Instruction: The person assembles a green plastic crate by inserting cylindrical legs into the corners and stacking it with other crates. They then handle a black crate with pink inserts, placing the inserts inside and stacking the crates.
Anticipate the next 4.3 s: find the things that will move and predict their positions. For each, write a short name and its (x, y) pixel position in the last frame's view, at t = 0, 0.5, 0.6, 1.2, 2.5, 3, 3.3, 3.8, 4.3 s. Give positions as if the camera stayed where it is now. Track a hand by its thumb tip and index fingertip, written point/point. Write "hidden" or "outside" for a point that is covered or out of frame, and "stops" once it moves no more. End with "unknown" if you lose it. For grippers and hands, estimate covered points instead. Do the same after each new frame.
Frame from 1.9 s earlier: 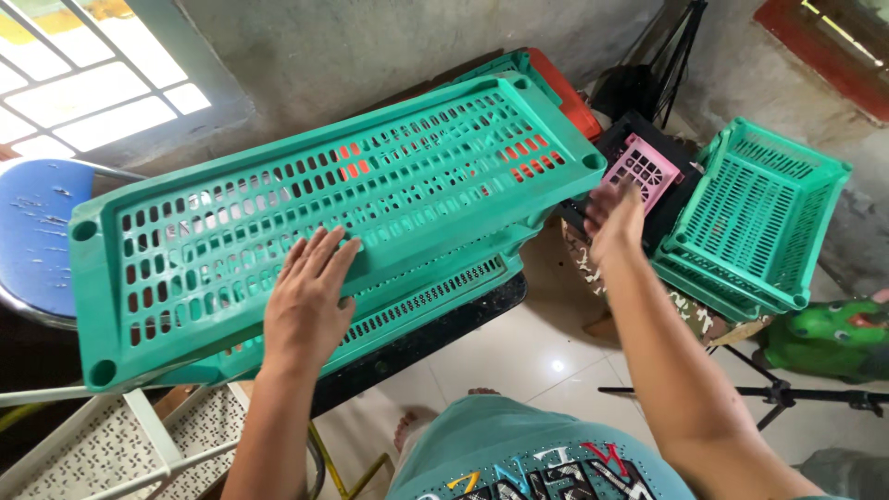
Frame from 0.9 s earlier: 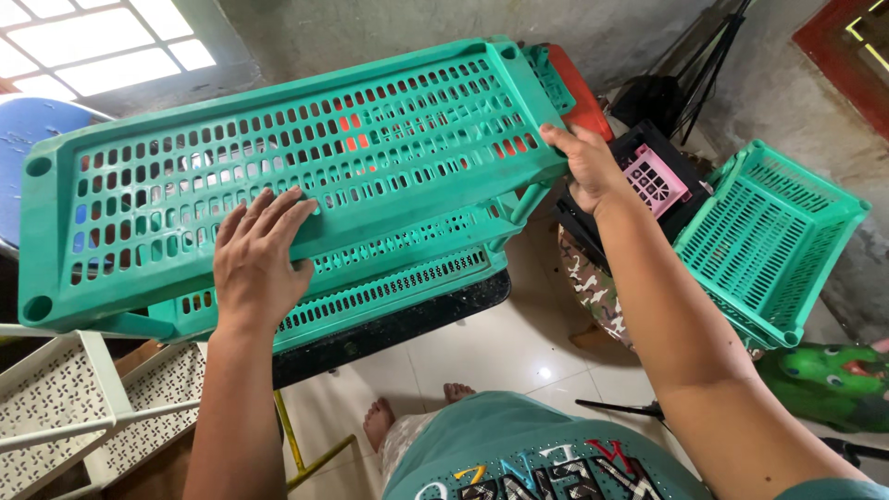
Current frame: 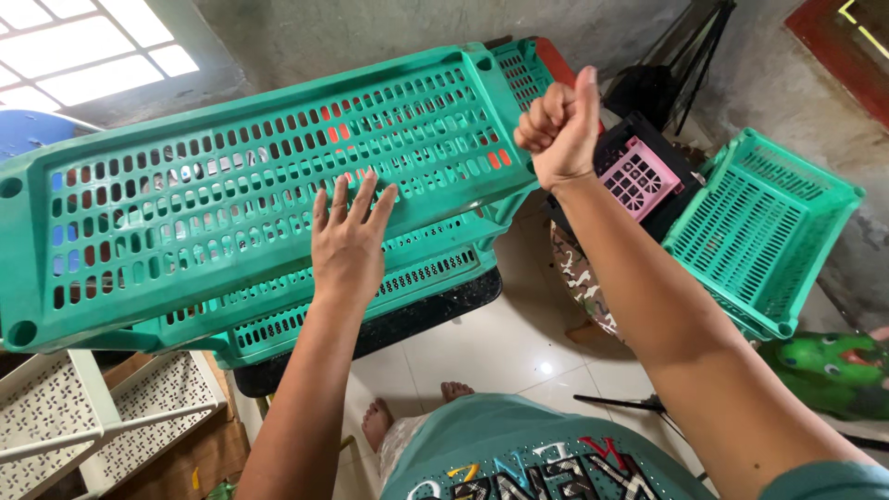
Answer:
left hand: (360, 233)/(389, 186) (407, 246)/(390, 181) (415, 226)/(392, 169) (434, 162)/(407, 116) (470, 180)/(446, 139) (410, 183)/(406, 151) (212, 284)/(196, 270) (146, 344)/(104, 334) (149, 345)/(134, 332)
right hand: (601, 63)/(566, 118) (578, 66)/(556, 121) (586, 53)/(561, 111) outside/(524, 27) (602, 93)/(566, 142) (521, 92)/(516, 149) (350, 148)/(362, 172) outside (0, 373)/outside

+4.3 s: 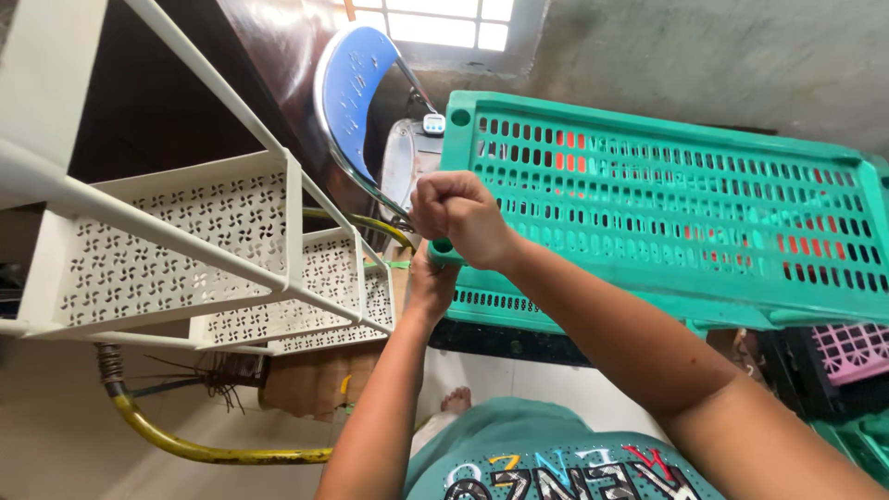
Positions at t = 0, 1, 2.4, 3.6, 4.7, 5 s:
left hand: (461, 253)/(455, 236) (479, 176)/(459, 127) (441, 92)/(433, 61) outside outside/(878, 117) (852, 140)/(832, 133)
right hand: (438, 227)/(446, 224) (518, 72)/(530, 62) (644, 100)/(664, 94) outside (769, 194)/(766, 192) (715, 213)/(711, 202)

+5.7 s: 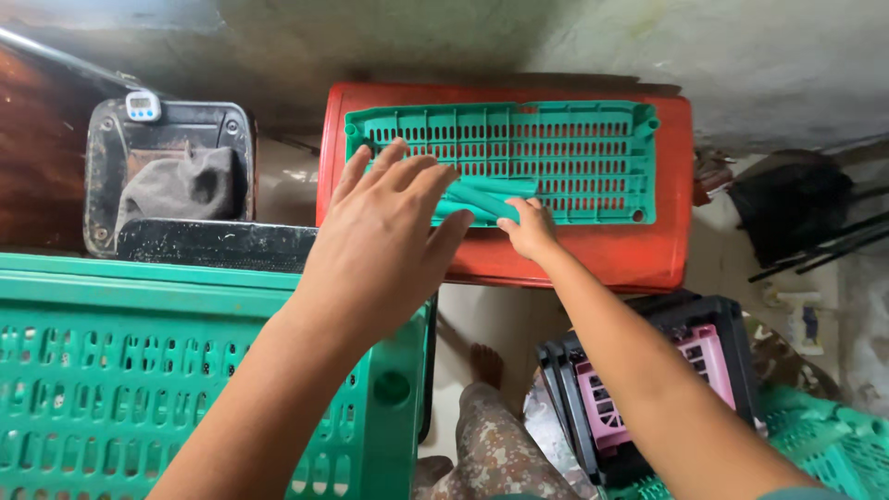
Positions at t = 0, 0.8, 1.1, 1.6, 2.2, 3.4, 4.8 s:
green cylindrical plastic leg: (483, 200) hidden hidden hidden hidden outside (412, 484)
left hand: (462, 212)/(448, 171) (484, 489)/(394, 353) outside/(386, 367) outside/(382, 370) outside/(377, 363) outside/(373, 361) (616, 375)/(611, 269)
right hand: (497, 222)/(507, 200) (723, 455)/(705, 408) outside outside (263, 492)/(384, 474) outside (545, 201)/(551, 190)

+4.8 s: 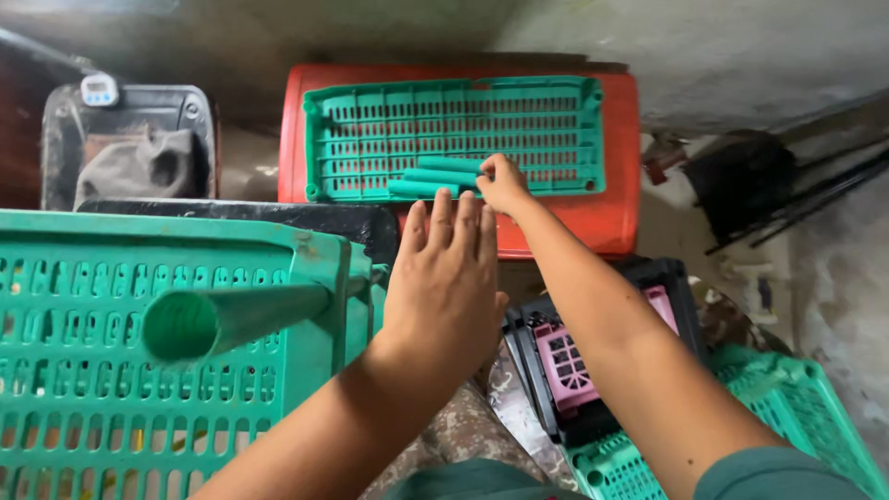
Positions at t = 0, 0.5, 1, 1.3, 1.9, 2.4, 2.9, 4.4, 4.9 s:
green cylindrical plastic leg: (450, 164) (478, 172) (467, 155) (517, 316) hidden hidden outside outside outside
left hand: (497, 299)/(481, 201) (478, 292)/(456, 215) (473, 416)/(475, 333) outside outside outside outside outside outside
right hand: (479, 178)/(485, 168) (490, 203)/(503, 184) (493, 180)/(506, 165) (598, 299)/(605, 263) unknown

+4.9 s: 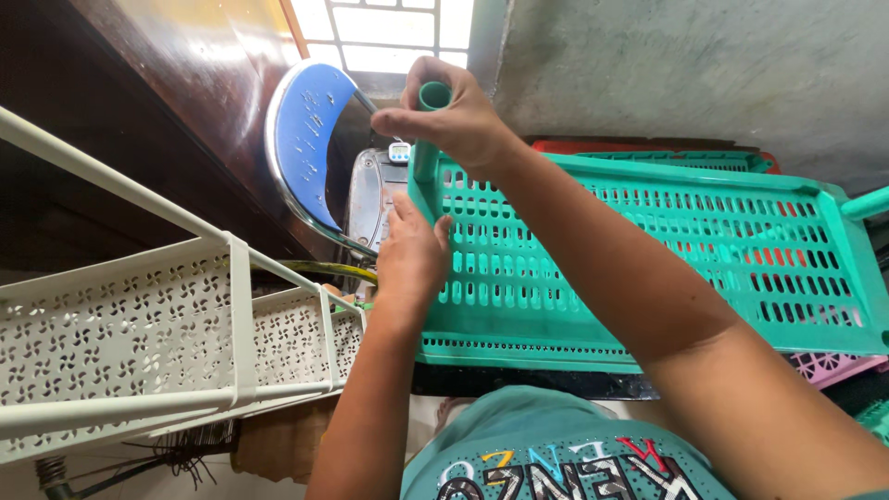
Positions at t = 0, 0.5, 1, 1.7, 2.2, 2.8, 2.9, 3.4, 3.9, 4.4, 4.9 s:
green cylindrical plastic leg: (429, 136) (443, 133) (438, 141) (434, 130) (430, 135) (446, 153) (482, 146) stops
left hand: (448, 216)/(392, 190) (449, 219)/(405, 213) (449, 218)/(405, 209) (450, 217)/(404, 205) (448, 219)/(402, 209) (440, 221)/(391, 206) (438, 223)/(393, 207) (695, 233)/(677, 194) outside outside (755, 170)/(743, 163)
right hand: (380, 120)/(409, 106) (381, 127)/(412, 111) (377, 128)/(414, 115) (374, 119)/(409, 110) (369, 124)/(400, 118) (394, 178)/(418, 107) (419, 188)/(451, 102) (773, 206)/(781, 162) outside outside (830, 146)/(841, 142)

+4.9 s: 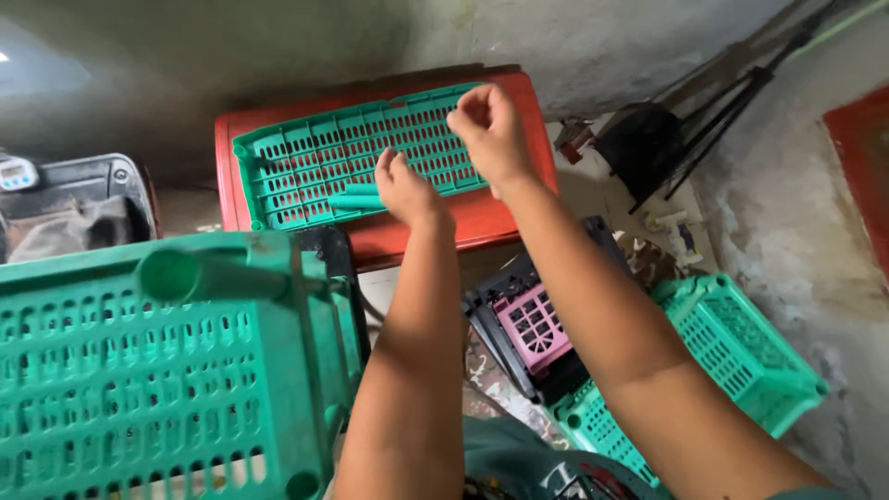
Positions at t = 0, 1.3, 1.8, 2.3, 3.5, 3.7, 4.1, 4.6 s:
green cylindrical plastic leg: (363, 189) (395, 163) (484, 132) outside hidden hidden outside outside
left hand: (399, 157)/(392, 144) (385, 202)/(377, 199) (472, 184)/(443, 174) (607, 465)/(512, 330) outside outside outside outside
right hand: (450, 116)/(462, 108) (423, 195)/(429, 178) (512, 187)/(529, 164) (697, 364)/(747, 305) unknown

